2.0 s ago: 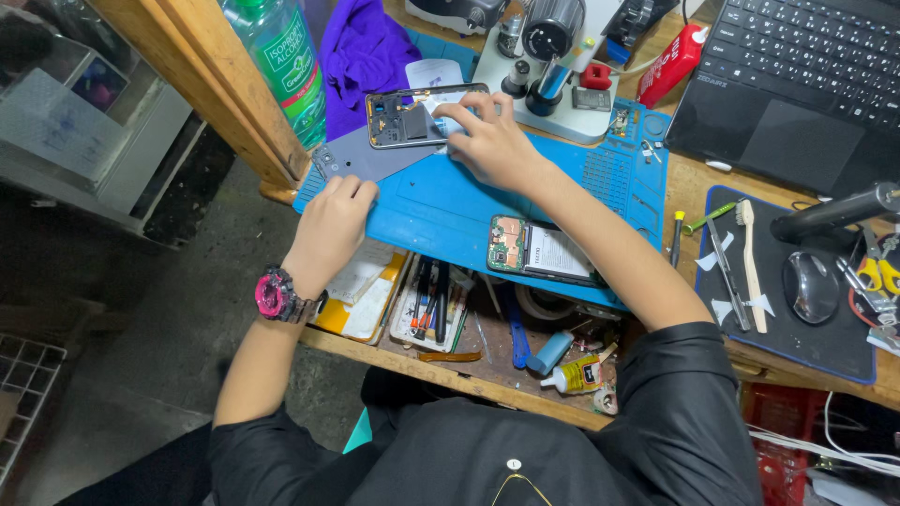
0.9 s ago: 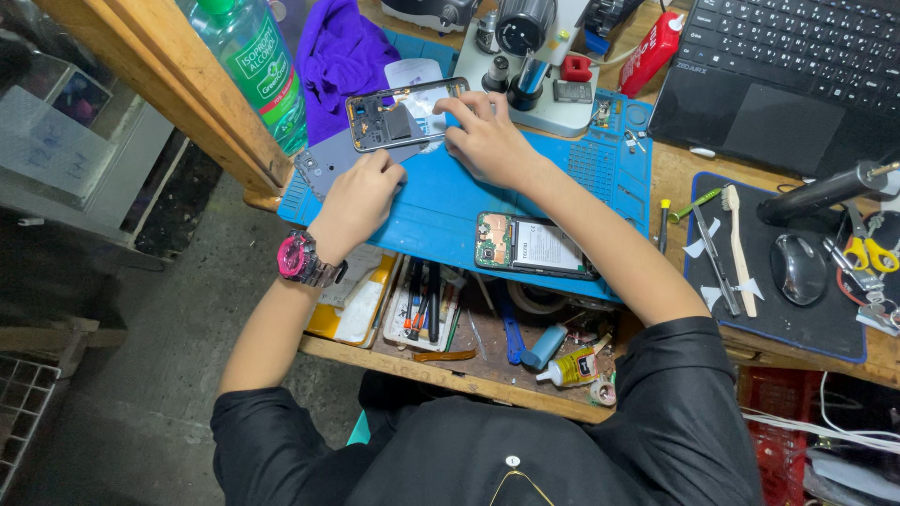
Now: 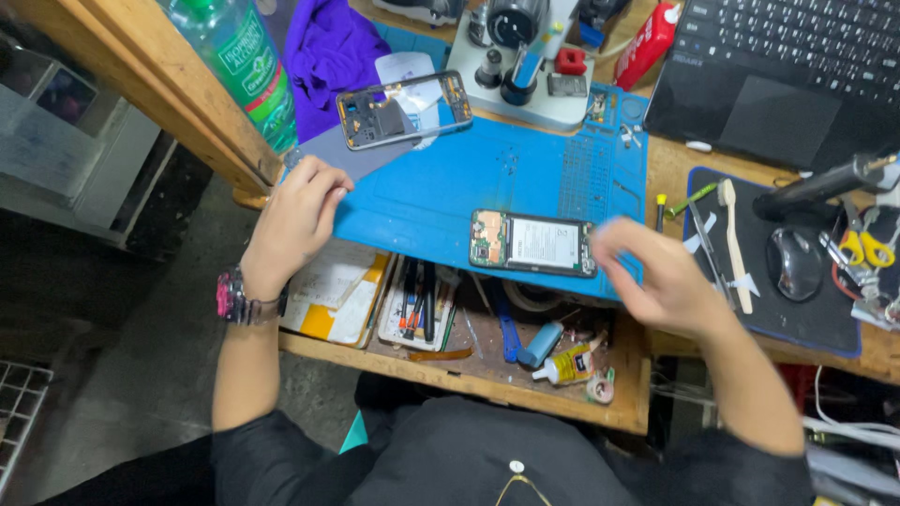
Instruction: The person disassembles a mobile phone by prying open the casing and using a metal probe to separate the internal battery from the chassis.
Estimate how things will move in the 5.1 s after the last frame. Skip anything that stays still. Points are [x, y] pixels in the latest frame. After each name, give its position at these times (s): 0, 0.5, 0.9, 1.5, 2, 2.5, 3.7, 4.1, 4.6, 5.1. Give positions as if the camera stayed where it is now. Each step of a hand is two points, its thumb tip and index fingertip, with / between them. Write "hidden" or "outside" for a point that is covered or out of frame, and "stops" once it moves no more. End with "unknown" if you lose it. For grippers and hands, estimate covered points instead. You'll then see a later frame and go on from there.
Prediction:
left hand: [338, 192]/[345, 188] [338, 193]/[332, 192] [296, 261]/[293, 269] [329, 386]/[329, 380] [349, 369]/[328, 366] [510, 290]/[515, 193] [511, 274]/[523, 202] [503, 276]/[513, 203] [495, 273]/[504, 206] [494, 275]/[499, 208]
right hand: [611, 264]/[606, 257] [732, 377]/[741, 391] [766, 412]/[786, 424] [732, 392]/[739, 392] [769, 390]/[774, 392] [601, 303]/[641, 229] [668, 263]/[678, 254] [635, 262]/[654, 234] [563, 289]/[566, 226] [522, 229]/[512, 221]

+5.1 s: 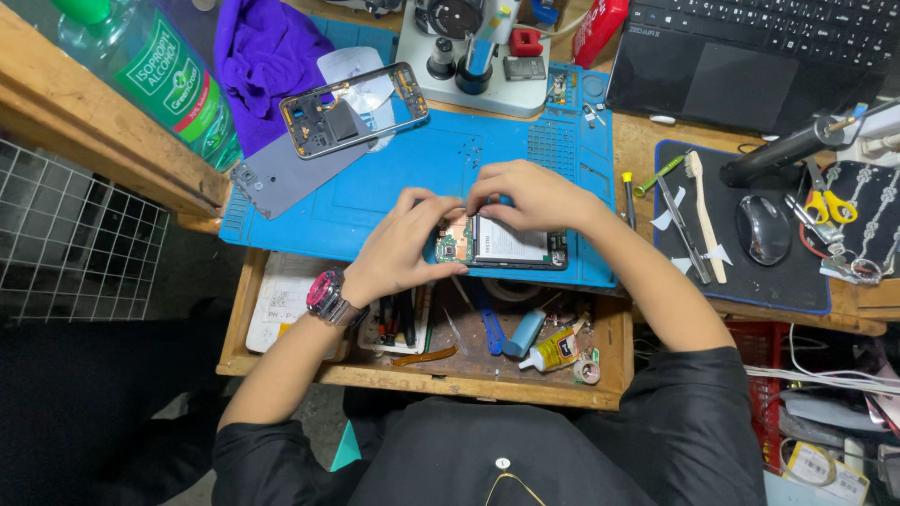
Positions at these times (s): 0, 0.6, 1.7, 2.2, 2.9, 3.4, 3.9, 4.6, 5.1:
opened phone with exposed battery and circuit board: [499, 239] [501, 239] [504, 241] [503, 241] [491, 241] [501, 240] [512, 234] [512, 214] [532, 216]
left hand: [462, 272]/[457, 201] [463, 272]/[455, 201] [467, 272]/[454, 199] [467, 273]/[457, 203] [457, 273]/[452, 213] [467, 270]/[450, 198] [495, 285]/[471, 211] [512, 268]/[511, 171] [528, 275]/[546, 187]
right hand: [485, 220]/[474, 212] [480, 220]/[473, 211] [485, 228]/[483, 211] [489, 231]/[492, 217] [502, 270]/[499, 210] [513, 272]/[524, 216] [520, 269]/[546, 212] [531, 258]/[534, 188] [542, 257]/[564, 148]

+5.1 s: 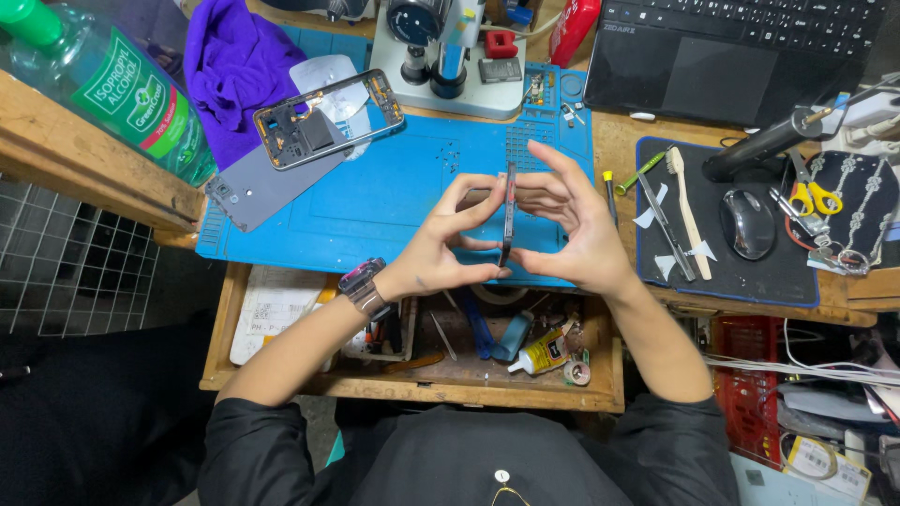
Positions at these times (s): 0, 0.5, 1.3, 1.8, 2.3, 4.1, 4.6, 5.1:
opened phone with exposed battery and circuit board: [508, 215] [510, 215] [527, 216] [534, 217] [533, 219] [467, 204] [460, 197] [434, 205]
left hand: [504, 275]/[516, 186] [503, 269]/[519, 183] [517, 276]/[534, 195] [521, 277]/[541, 201] [518, 276]/[539, 201] [460, 231]/[457, 190] [450, 214]/[453, 179] [416, 193]/[428, 167]
right hand: [516, 257]/[533, 145] [508, 253]/[531, 168] stops

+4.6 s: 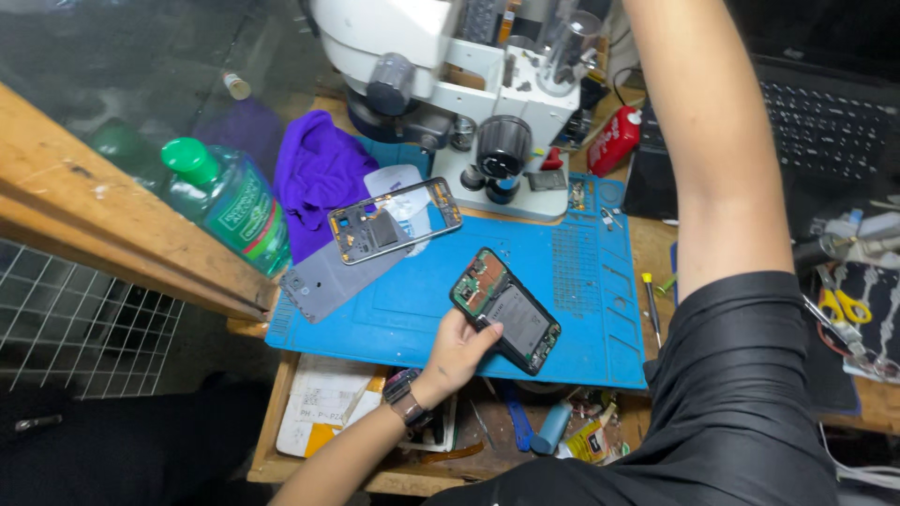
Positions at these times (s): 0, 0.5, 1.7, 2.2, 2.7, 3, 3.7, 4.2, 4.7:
opened phone with exposed battery and circuit board: [505, 311] [483, 320] [495, 332] [498, 329] [490, 335] [485, 337] [469, 324] stops
flat metal pry tool: hidden [672, 215] [588, 327] [588, 327] [564, 328] [600, 330] [573, 375] [569, 366] [572, 365]
left hand: [497, 327]/[497, 294] [469, 311]/[477, 286] [515, 343]/[505, 296] [517, 340]/[512, 294] [501, 332]/[506, 295] [496, 337]/[489, 281] [477, 320]/[467, 277] [471, 312]/[471, 282] [474, 313]/[478, 285]

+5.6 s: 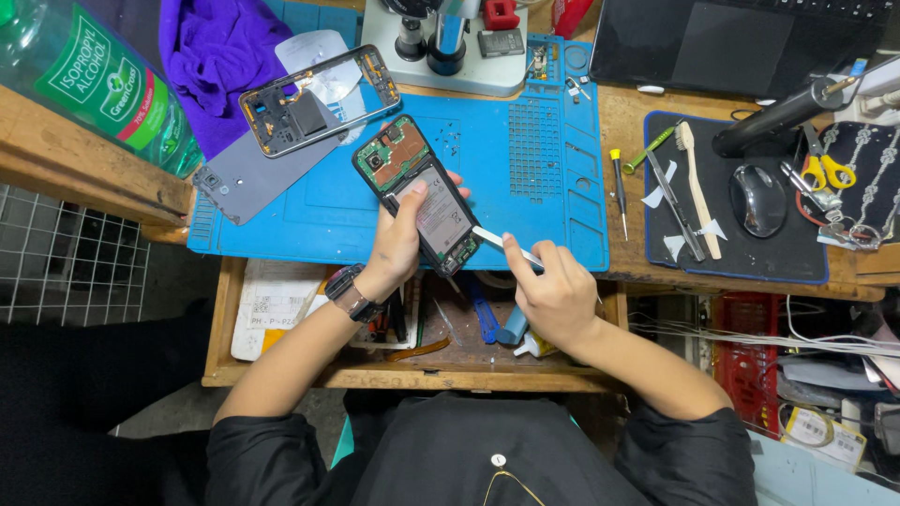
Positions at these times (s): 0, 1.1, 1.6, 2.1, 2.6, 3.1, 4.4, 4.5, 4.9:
flat metal pry tool: [529, 259] [529, 253] [547, 235] [575, 258] [539, 276] [477, 311] [544, 244] [551, 222] [553, 209]
right hand: [528, 267]/[505, 236] [524, 258]/[504, 232] [544, 247]/[538, 226] [556, 255]/[560, 244] [506, 263]/[520, 256] [462, 296]/[479, 294] [515, 237]/[515, 236] [531, 223]/[529, 222] [543, 213]/[541, 214]

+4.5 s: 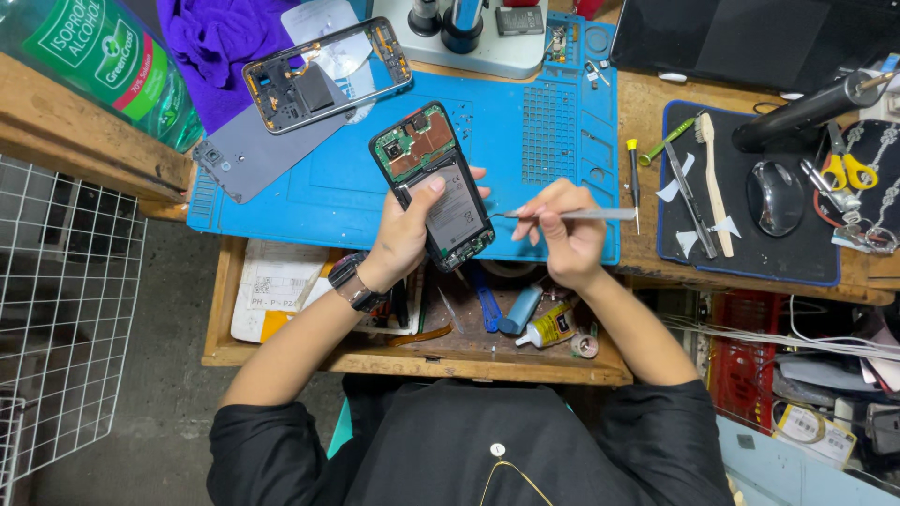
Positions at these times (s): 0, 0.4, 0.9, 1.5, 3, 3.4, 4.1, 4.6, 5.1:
flat metal pry tool: [567, 214] [569, 200] [500, 300] [564, 201] [553, 209] [561, 226] [531, 186] [548, 263] [558, 254]
right hand: [546, 214]/[544, 213] [558, 204]/[556, 204] [486, 283]/[502, 285] [568, 192]/[564, 198] [526, 213]/[525, 214] [538, 218]/[534, 223] [509, 193]/[510, 205] [529, 247]/[533, 245] [533, 236]/[533, 246]

